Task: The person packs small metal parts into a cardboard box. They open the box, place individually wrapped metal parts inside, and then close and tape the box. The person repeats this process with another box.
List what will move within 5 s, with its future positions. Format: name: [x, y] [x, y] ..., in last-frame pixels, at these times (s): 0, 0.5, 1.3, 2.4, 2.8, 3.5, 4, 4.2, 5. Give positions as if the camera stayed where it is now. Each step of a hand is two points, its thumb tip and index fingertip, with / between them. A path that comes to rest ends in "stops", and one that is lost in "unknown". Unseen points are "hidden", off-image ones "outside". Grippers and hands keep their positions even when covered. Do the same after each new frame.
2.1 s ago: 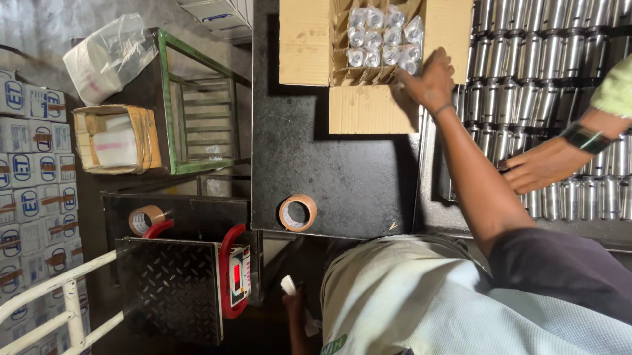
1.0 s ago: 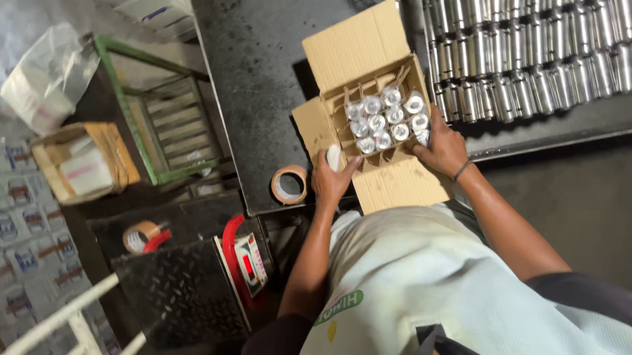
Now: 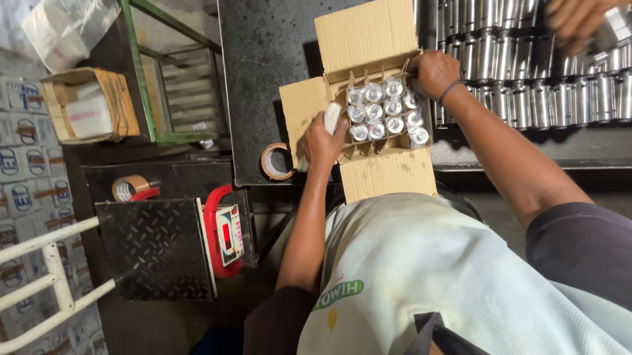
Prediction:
bundle of plastic bags: [332, 117] [335, 112] [366, 145] [372, 127] [390, 127] [368, 151] [340, 169] [354, 161] [364, 121]
steel cylindrical part: hidden hidden hidden hidden [492, 102] [411, 157] [384, 144] hidden hidden
small clear plastic bag: hidden hidden hidden [402, 133] [416, 138] [406, 154] [384, 144] hidden hidden
left hand: [348, 125]/[329, 112] [336, 112]/[332, 103] [365, 117]/[373, 114] [385, 131]/[372, 127] [405, 130]/[395, 121] [376, 128]/[382, 128] [354, 155]/[341, 137] [358, 140]/[359, 132] [375, 126]/[365, 120]
right hand: [411, 81]/[410, 66] [410, 142]/[423, 110] [380, 143]/[385, 128] [466, 112]/[500, 100] [463, 119]/[496, 115] [422, 155]/[413, 146] [378, 158]/[372, 129] [382, 153]/[383, 140] [469, 62]/[498, 61]

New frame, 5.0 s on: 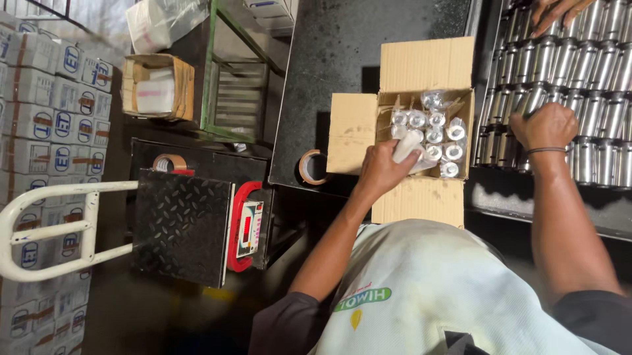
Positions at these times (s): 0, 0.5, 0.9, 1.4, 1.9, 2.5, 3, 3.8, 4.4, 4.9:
bundle of plastic bags: [407, 147] [408, 140] [357, 195] [351, 202] [361, 190] [356, 186] [384, 171] [387, 165] [426, 170] [406, 165]
steel cylindrical part: [533, 103] [439, 158] [391, 169] [381, 167] [381, 162] [378, 159] hidden hidden [382, 173] [382, 173]
small clear plastic bag: [423, 162] [431, 154] [387, 170] hidden hidden hidden hidden hidden hidden hidden
small clear plastic bag: hidden hidden hidden hidden hidden hidden hidden [411, 174] [452, 160] [456, 177]
left hand: [417, 152]/[407, 147] [429, 164]/[427, 149] [359, 162]/[359, 169] [355, 174]/[352, 181] [363, 170]/[372, 170] [362, 168]/[367, 168] [394, 145]/[403, 144] [400, 177]/[393, 171] [441, 176]/[438, 167] [417, 172]/[400, 161]
right hand: [512, 115]/[541, 119] [453, 170]/[452, 157] [390, 171]/[388, 161] [376, 164]/[378, 157] [380, 168]/[374, 150] [373, 163]/[369, 146] [424, 139]/[423, 142] [487, 200]/[508, 187] [474, 196]/[481, 188] [468, 200]/[472, 185]

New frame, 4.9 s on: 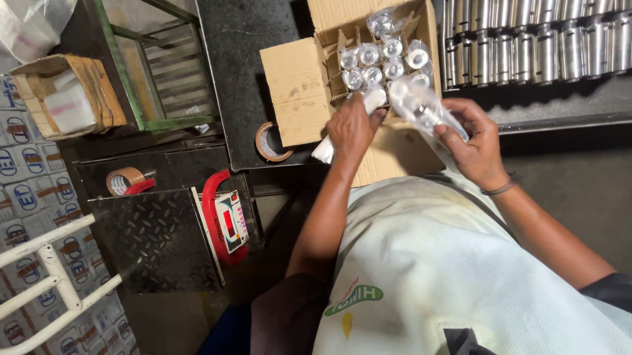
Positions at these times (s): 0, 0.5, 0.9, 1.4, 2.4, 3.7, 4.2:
bundle of plastic bags: [367, 106] [339, 108] [339, 113] [370, 109] [385, 117] [371, 143] [378, 142]
steel cylindrical part: [427, 111] [382, 112] [393, 107] [428, 97] [433, 102] [413, 102] [415, 103]
small clear plastic bag: [423, 108] [380, 111] [392, 111] [435, 96] [419, 102] [401, 105] hidden
left hand: [381, 111]/[359, 103] [355, 114]/[339, 103] [355, 118]/[347, 108] [382, 119]/[360, 105] [387, 129]/[377, 128] [396, 115]/[395, 122] [404, 121]/[402, 125]
right hand: [440, 132]/[442, 113] [386, 126]/[386, 110] [387, 118]/[398, 105] [454, 100]/[452, 102] [436, 106]/[435, 106] [396, 115]/[413, 96] [402, 111]/[407, 101]

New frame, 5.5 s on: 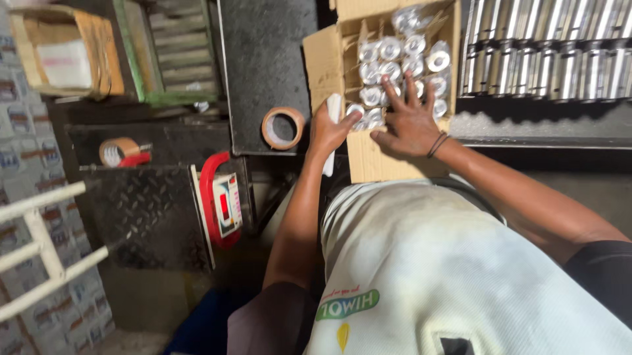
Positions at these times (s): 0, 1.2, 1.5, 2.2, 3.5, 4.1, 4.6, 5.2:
bundle of plastic bags: [332, 123] [333, 110] [333, 108] [332, 109] [329, 134] [388, 111] [395, 73] [401, 114]
small clear plastic bag: hidden hidden hidden hidden hidden hidden [442, 103] [430, 126]
left hand: [359, 115]/[340, 104] [358, 104]/[336, 95] [356, 99]/[332, 96] [356, 102]/[339, 104] [350, 103]/[339, 107] [387, 87]/[397, 74] [410, 87]/[400, 90] [432, 104]/[427, 97]
right hand: [376, 137]/[394, 131] [435, 56]/[429, 49] [406, 13]/[422, 11] [383, 17]/[416, 20] [394, 21]/[408, 29] [410, 98]/[414, 94] [495, 69]/[455, 88] [434, 125]/[425, 81]

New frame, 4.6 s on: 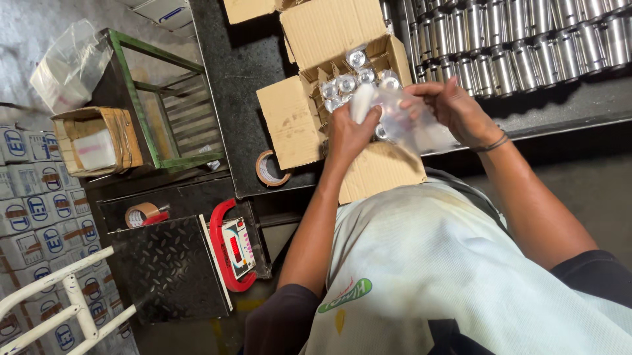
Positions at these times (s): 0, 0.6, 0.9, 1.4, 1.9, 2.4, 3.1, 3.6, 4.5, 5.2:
bundle of plastic bags: [361, 104] [372, 137] [341, 114] [404, 128] [338, 171] [345, 151] [348, 131] [346, 159] [346, 133] [349, 117]
steel cylindrical part: hidden hidden [480, 51] [375, 113] [369, 138] hidden hidden hidden hidden hidden
steel cylindrical part: hidden hidden hidden hidden hidden hidden [425, 100] [396, 113] hidden hidden
small clear plastic bag: [407, 120] [398, 142] [369, 111] [368, 108] [369, 138] hidden hidden hidden hidden hidden
small clear plastic bag: hidden hidden hidden hidden hidden [387, 130] [375, 122] [399, 119] hidden hidden
small clear plastic bag: hidden hidden hidden hidden hidden hidden hidden hidden [389, 136] [380, 121]
left hand: [377, 112]/[370, 116] [395, 123]/[391, 118] [355, 116]/[348, 120] [399, 121]/[400, 115] [335, 148]/[339, 146] [360, 129]/[360, 127] [363, 126]/[359, 124] [348, 127]/[354, 132] [366, 118]/[361, 115] [363, 114]/[354, 114]
right hand: [441, 83]/[413, 106] [397, 140]/[383, 105] [452, 49]/[480, 46] [411, 132]/[410, 114] [388, 131]/[387, 121] [386, 121]/[397, 118] [437, 97]/[429, 111] [400, 98]/[402, 114] [392, 128]/[403, 118] [434, 66]/[426, 92]

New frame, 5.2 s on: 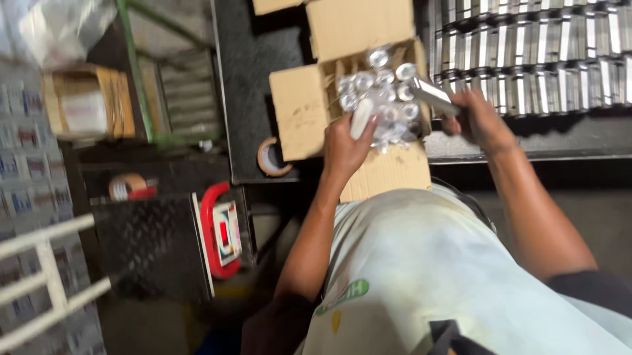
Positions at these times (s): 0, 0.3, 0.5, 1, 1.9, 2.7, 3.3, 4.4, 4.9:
bundle of plastic bags: [361, 118] [372, 140] [328, 172] [321, 164] [349, 133] [333, 154] [334, 178] [354, 123] [341, 146]
steel cylindrical part: [434, 97] [396, 129] [350, 137] [339, 126] [339, 126] [339, 126] [339, 126] hidden hidden
steel cylindrical part: hidden hidden hidden hidden [469, 97] [361, 151] [335, 94] [337, 110] hidden
small clear plastic bag: [391, 126] [391, 130] [347, 139] hidden hidden hidden hidden hidden hidden
small clear plastic bag: hidden hidden hidden hidden [377, 135] [358, 147] hidden hidden hidden
small clear plastic bag: hidden hidden hidden hidden hidden hidden hidden [390, 118] [370, 138]
left hand: [376, 117]/[366, 115] [388, 138]/[390, 127] [317, 140]/[325, 144] [325, 147]/[330, 141] [363, 128]/[357, 126] [346, 136]/[347, 134] [330, 157]/[339, 151] [370, 118]/[359, 123] [342, 115]/[344, 111]
right hand: [452, 80]/[439, 105] [404, 132]/[401, 133] [354, 128]/[352, 120] [339, 124]/[339, 114] [457, 108]/[477, 120] [367, 143]/[355, 145] [341, 108]/[342, 91] [492, 49]/[511, 58] [377, 126]/[372, 117]

